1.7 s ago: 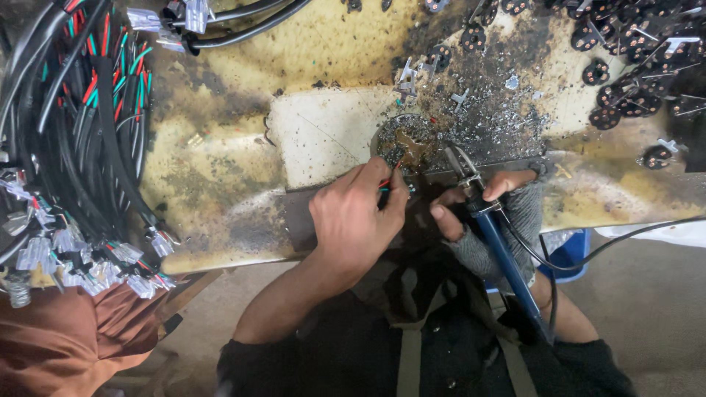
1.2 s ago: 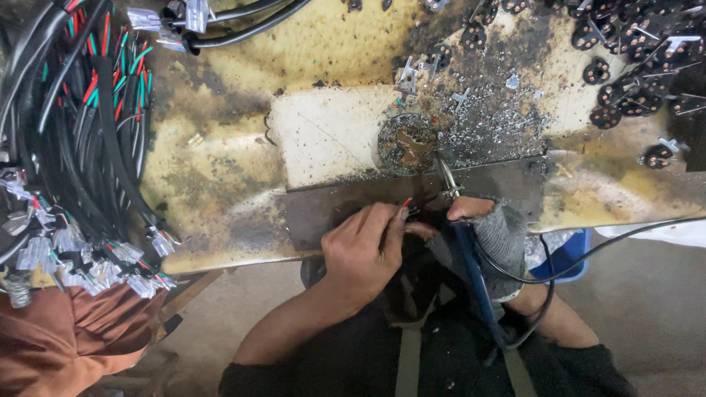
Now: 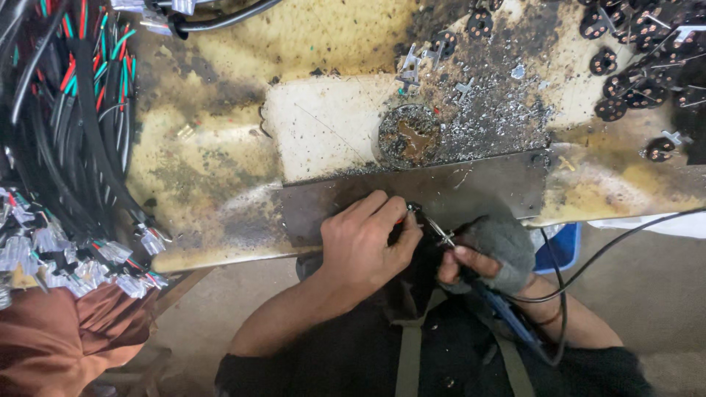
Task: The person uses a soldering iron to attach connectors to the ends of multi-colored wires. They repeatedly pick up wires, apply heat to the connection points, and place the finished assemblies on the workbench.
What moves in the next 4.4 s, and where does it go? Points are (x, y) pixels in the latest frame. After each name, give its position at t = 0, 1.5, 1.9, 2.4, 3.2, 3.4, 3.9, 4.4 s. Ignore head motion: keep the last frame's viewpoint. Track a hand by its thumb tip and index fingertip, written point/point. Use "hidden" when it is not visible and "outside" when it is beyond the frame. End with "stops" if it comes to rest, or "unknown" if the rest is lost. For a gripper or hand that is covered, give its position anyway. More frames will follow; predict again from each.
blue-handled soldering iron: (488, 293) (494, 288) (508, 276) (553, 234) (644, 148) (646, 171) (525, 245) (497, 263)
left hand: (413, 219)/(399, 222) (413, 223)/(399, 222) (414, 222)/(399, 224) (418, 222)/(404, 225) (419, 222)/(405, 224) (418, 220)/(404, 223) (418, 230)/(402, 231) (420, 231)/(404, 229)
right hand: (455, 252)/(463, 250) (467, 242)/(463, 256) (489, 256)/(488, 233) outside (635, 78)/(701, 84) (621, 99)/(674, 103) (521, 220)/(516, 199) (489, 242)/(481, 200)

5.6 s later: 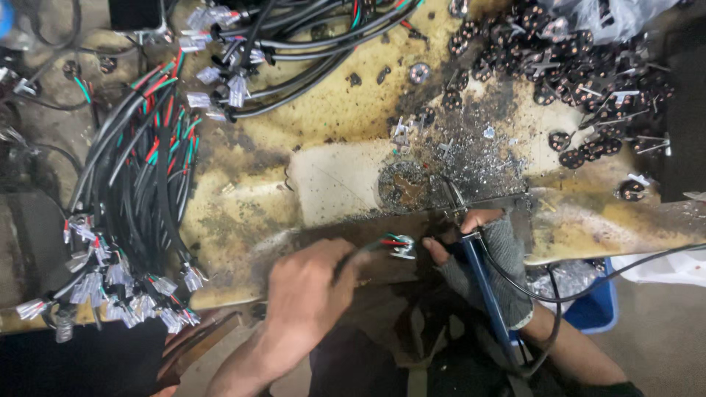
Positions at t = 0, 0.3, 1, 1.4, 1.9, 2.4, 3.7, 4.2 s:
blue-handled soldering iron: (479, 268) (478, 272) (496, 284) (513, 272) (512, 265) (497, 264) (468, 277) (521, 297)
black cable with colored wires and clear terminals: (336, 268) (328, 219) (302, 76) stops
black cable with colored wires and clear terminals: hidden hidden (110, 208) (398, 290) (390, 278) (394, 288) (377, 228) (387, 259)
left hand: (368, 253)/(364, 247) (267, 165)/(240, 113) (128, 232)/(106, 232) (408, 305)/(403, 283) (424, 263)/(423, 253) (416, 273)/(422, 261) (403, 219)/(390, 218) (415, 245)/(408, 243)
right hand: (430, 242)/(465, 229) (431, 244)/(468, 230) (457, 250)/(466, 226) (453, 252)/(493, 226) (447, 255)/(486, 225) (442, 261)/(470, 228) (461, 237)/(446, 242) (477, 265)/(489, 254)

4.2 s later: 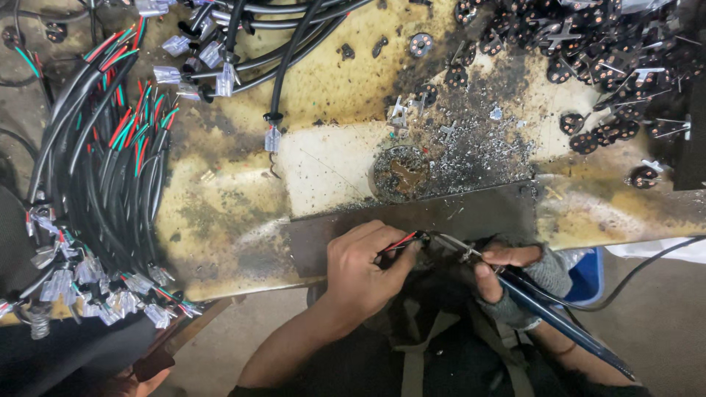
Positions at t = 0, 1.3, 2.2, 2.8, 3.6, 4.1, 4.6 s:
blue-handled soldering iron: (524, 296) (502, 309) (499, 310) (477, 300) (490, 275) (495, 262) (508, 263)
black cable with colored wires and clear terminals: (383, 259) (392, 254) (391, 253) (393, 253) (393, 255) (390, 266) (395, 271)
left hand: (413, 245)/(406, 242) (413, 240)/(403, 237) (411, 238)/(399, 234) (412, 240)/(400, 235) (416, 242)/(400, 240) (416, 243)/(414, 237) (429, 250)/(424, 245)
right hand: (477, 261)/(491, 250) (464, 261)/(470, 257) (470, 265)/(475, 266) (455, 277)/(457, 270) (439, 251)/(464, 242) (433, 232)/(461, 225) (435, 239)/(475, 219)

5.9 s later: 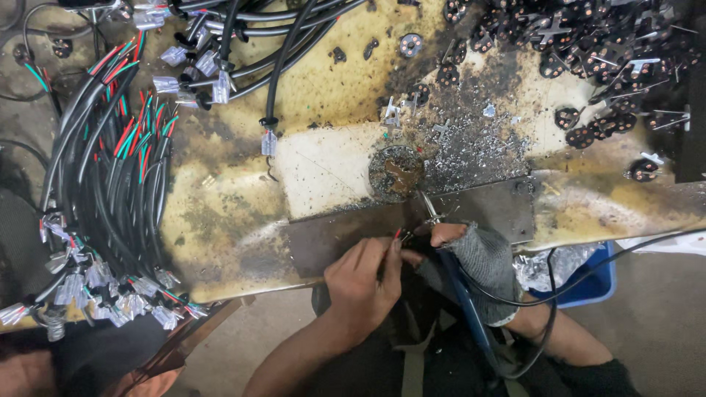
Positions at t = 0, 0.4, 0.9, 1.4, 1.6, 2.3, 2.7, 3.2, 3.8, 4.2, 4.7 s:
blue-handled soldering iron: (460, 285) (468, 282) (462, 278) (500, 305) (503, 306) (515, 305) (504, 317) (518, 303) (514, 305) (516, 285) (529, 229)
left hand: (398, 243)/(393, 250) (405, 264)/(401, 262) (399, 244)/(392, 241) (399, 245)/(388, 244) (398, 245)/(387, 244) (397, 246)/(382, 249) stops
right hand: (431, 265)/(437, 244) (423, 258)/(442, 241) (423, 262)/(431, 245) (449, 263)/(456, 258) (457, 267)/(457, 270) (467, 264)/(468, 272) (468, 264)/(473, 266) (466, 263)/(467, 278) (466, 264)/(470, 269) (474, 280)/(468, 256) (492, 188)/(516, 165)

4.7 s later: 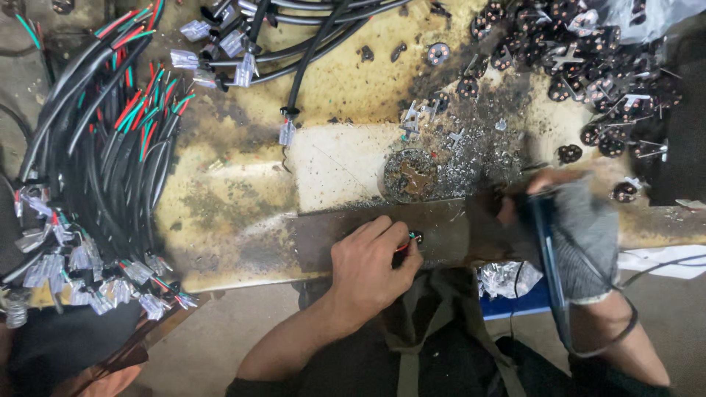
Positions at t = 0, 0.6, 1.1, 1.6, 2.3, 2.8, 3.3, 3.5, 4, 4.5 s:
blue-handled soldering iron: (545, 237) (504, 277) (548, 202) (488, 263) (484, 268) (481, 278) (521, 274) (525, 276) (506, 269) (503, 277)
black cable with colored wires and clear terminals: (398, 258) (398, 252) (403, 247) (406, 249) (309, 190) hidden hidden hidden hidden hidden
black cable with colored wires and clear terminals: hidden hidden hidden hidden hidden (133, 190) (402, 295) (415, 294) (395, 272) (394, 264)
round black connector disc: (415, 237) (415, 237) (415, 237) (419, 232) (417, 123) hidden hidden hidden hidden hidden
round black connector disc: hidden hidden (507, 190) (472, 208) (433, 227) stops
left hand: (414, 244)/(401, 245) (413, 238)/(399, 239) (417, 230)/(406, 230) (421, 235)/(408, 234) (357, 196)/(349, 168) (152, 208)/(147, 213) (401, 297)/(397, 291) (432, 289)/(417, 302) (431, 259)/(429, 247) (424, 247)/(419, 241)
right hand: (513, 196)/(538, 178) (499, 239)/(484, 207) (540, 172)/(533, 167) (438, 235)/(463, 228) (439, 232)/(466, 222) (427, 242)/(468, 229) (465, 238)/(497, 229) (455, 265)/(502, 235) (449, 250)/(481, 233) (444, 252)/(487, 235)

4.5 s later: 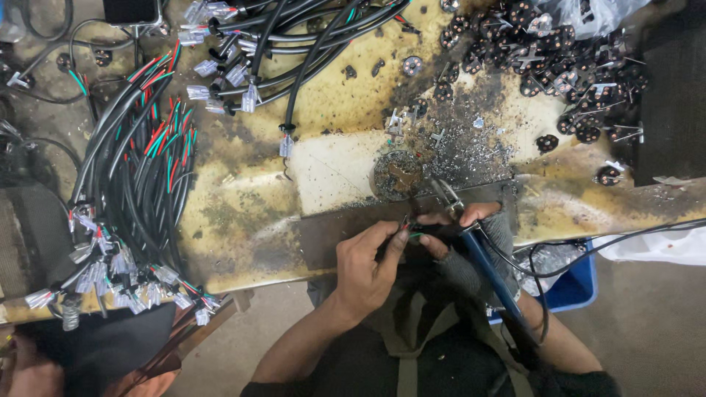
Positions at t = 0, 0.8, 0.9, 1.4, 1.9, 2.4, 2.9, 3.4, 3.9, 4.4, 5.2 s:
blue-handled soldering iron: (481, 258) (479, 255) (476, 257) (471, 251) (457, 265) (493, 279) (479, 305) (476, 298) (479, 298) (483, 297) (461, 256)
black cable with colored wires and clear terminals: (381, 251) (385, 255) (379, 249) (383, 249) (377, 211) (390, 245) stops
left hand: (404, 233)/(401, 229) (412, 239)/(406, 226) (411, 236)/(405, 229) (410, 234)/(405, 225) (391, 192)/(383, 189) (410, 232)/(403, 225) (409, 232)/(401, 223) (409, 229)/(401, 222) (409, 229)/(401, 223) (410, 229)/(401, 223) (408, 239)/(398, 224)
right hand: (428, 239)/(463, 221) (430, 238)/(464, 215) (428, 239)/(459, 220) (429, 233)/(458, 219) (448, 235)/(443, 232) (450, 245)/(465, 233) (450, 269)/(458, 274) (444, 267)/(452, 266) (448, 262)/(452, 268) (451, 255)/(460, 267) (427, 236)/(442, 224)

